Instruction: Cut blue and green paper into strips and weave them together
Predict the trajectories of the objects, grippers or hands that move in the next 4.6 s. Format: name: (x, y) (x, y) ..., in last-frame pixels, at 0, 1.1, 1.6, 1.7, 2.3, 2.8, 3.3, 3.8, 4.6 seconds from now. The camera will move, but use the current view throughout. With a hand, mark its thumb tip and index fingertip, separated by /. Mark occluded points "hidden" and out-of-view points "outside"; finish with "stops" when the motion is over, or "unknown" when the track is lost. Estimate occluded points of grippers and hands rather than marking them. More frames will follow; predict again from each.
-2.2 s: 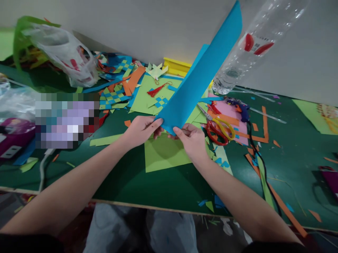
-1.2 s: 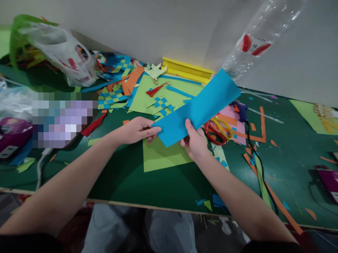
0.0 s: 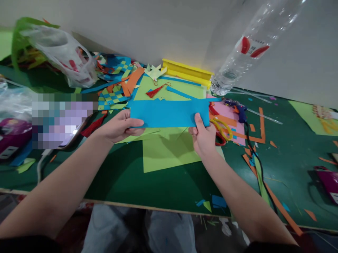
folded blue paper: (169, 113) (155, 137) (157, 139) (152, 135) stops
scissors with red and yellow handles: (218, 129) (218, 129) (211, 123) (211, 123) (214, 121) (212, 132) (208, 142) (206, 142) (196, 143)
left hand: (147, 122)/(127, 124) (151, 117)/(152, 115) (163, 143)/(169, 135) (160, 139)/(166, 137) (165, 140)/(173, 129) (165, 139)/(172, 125) (164, 137)/(174, 129) (161, 135)/(174, 134) (161, 135)/(175, 134)
right hand: (195, 114)/(201, 127) (179, 125)/(186, 121) (212, 126)/(214, 121) (211, 129)/(215, 122) (215, 129)/(221, 121) (218, 141)/(219, 128) (214, 150)/(210, 138) (214, 148)/(207, 136) (202, 150)/(198, 138)

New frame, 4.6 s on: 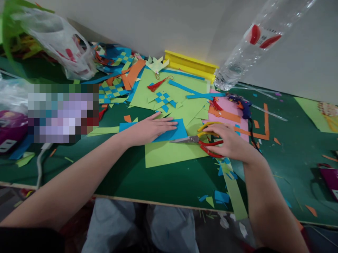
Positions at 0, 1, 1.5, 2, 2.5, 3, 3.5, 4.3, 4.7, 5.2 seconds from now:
folded blue paper: (155, 131) (158, 134) (159, 134) (158, 135) (162, 134) (162, 134) (165, 134) stops
scissors with red and yellow handles: (200, 139) (200, 138) (198, 139) (191, 141) (191, 141) (191, 141) (189, 142) (183, 145) (179, 146) (173, 149)
right hand: (205, 146)/(201, 134) (205, 145)/(202, 131) (203, 147)/(199, 134) (197, 148)/(196, 135) (195, 149)/(194, 136) (197, 148)/(195, 136) (196, 149)/(193, 136) (188, 152)/(186, 140) (184, 154)/(182, 142) (178, 158)/(177, 145)

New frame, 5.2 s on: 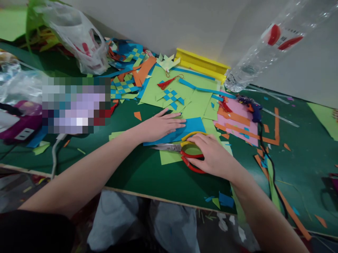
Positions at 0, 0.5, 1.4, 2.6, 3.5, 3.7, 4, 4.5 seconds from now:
folded blue paper: (174, 133) (175, 133) (175, 131) (174, 121) (172, 108) (173, 108) (174, 103) (167, 107)
scissors with red and yellow handles: (182, 148) (179, 150) (225, 115) (228, 119) (232, 122) stops
left hand: (175, 130)/(185, 127) (176, 130)/(186, 126) (172, 128)/(175, 123) (171, 126)/(168, 129) (164, 104)/(157, 103) (165, 103)/(160, 100) (175, 114)/(175, 103) (170, 107)/(171, 107)
right hand: (187, 157)/(186, 144) (183, 159)/(183, 146) (222, 130)/(231, 117) (230, 123)/(239, 112) (190, 124)/(190, 115) (186, 120)/(188, 116) (195, 120)/(191, 119) (195, 125)/(191, 120)

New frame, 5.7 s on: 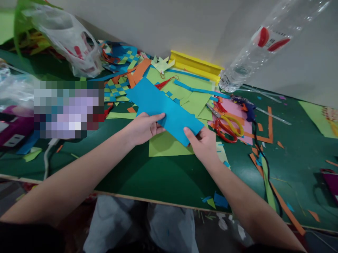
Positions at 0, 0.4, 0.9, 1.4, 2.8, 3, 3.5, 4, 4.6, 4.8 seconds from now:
folded blue paper: (164, 110) (166, 121) (166, 118) (163, 109) (224, 118) (225, 118) (220, 117) (209, 117) stops
left hand: (165, 114)/(169, 113) (160, 109)/(168, 112) (164, 110)/(169, 113) (173, 114)/(170, 109) (182, 135)/(167, 138) (181, 135)/(166, 138) (180, 136)/(166, 138) (173, 131)/(160, 134) (175, 136)/(161, 137) (178, 135)/(159, 135)
right hand: (185, 129)/(184, 133) (185, 140)/(170, 130) (178, 146)/(168, 134) (168, 145)/(170, 134) (184, 128)/(184, 130) (183, 128)/(185, 130) (184, 127)/(186, 128) (196, 119)/(196, 120) (193, 121)/(193, 123) (194, 120)/(193, 123)

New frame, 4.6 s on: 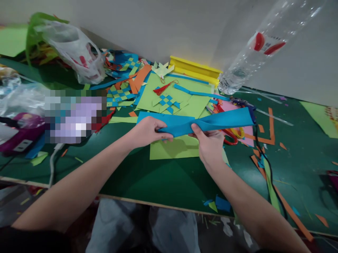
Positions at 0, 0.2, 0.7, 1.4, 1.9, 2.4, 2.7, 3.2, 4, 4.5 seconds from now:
folded blue paper: (209, 123) (206, 122) (205, 122) (180, 113) (162, 113) (161, 107) (173, 95) (173, 88) (166, 109) (163, 100)
left hand: (175, 139)/(161, 140) (178, 138)/(160, 138) (178, 140)/(160, 138) (156, 110)/(148, 116) (138, 91)/(131, 103) (134, 91)/(140, 98) (181, 139)/(172, 137) (180, 144)/(169, 141) (175, 137)/(165, 137) (177, 137)/(168, 136)
right hand: (192, 124)/(192, 126) (193, 123)/(193, 126) (196, 122)/(195, 124) (207, 115)/(206, 116) (183, 130)/(185, 136) (174, 138)/(183, 143) (179, 131)/(186, 137) (177, 133)/(182, 136) (175, 137)/(182, 140) (173, 140)/(177, 141)

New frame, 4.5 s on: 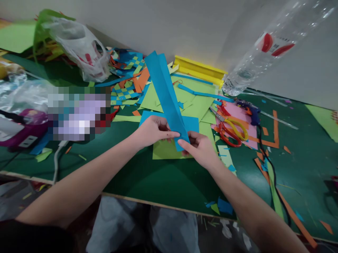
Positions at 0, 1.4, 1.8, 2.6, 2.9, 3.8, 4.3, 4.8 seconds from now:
folded blue paper: (168, 100) (172, 107) (167, 106) (156, 137) stops
scissors with red and yellow handles: (228, 126) (228, 126) (228, 126) (228, 126) (225, 123) (247, 122) (215, 139) (209, 143)
left hand: (181, 137)/(172, 136) (145, 91)/(136, 95) (128, 83)/(116, 84) (176, 145)/(182, 138) (176, 143)/(180, 136) (178, 142)/(183, 129) (177, 140)/(184, 129) (175, 137)/(185, 136)
right hand: (177, 141)/(181, 142) (197, 126)/(202, 132) (198, 123)/(198, 130) (243, 116)/(240, 118) (228, 128)/(232, 121) (246, 132)/(257, 121) (218, 151)/(217, 134) (213, 152)/(210, 136)

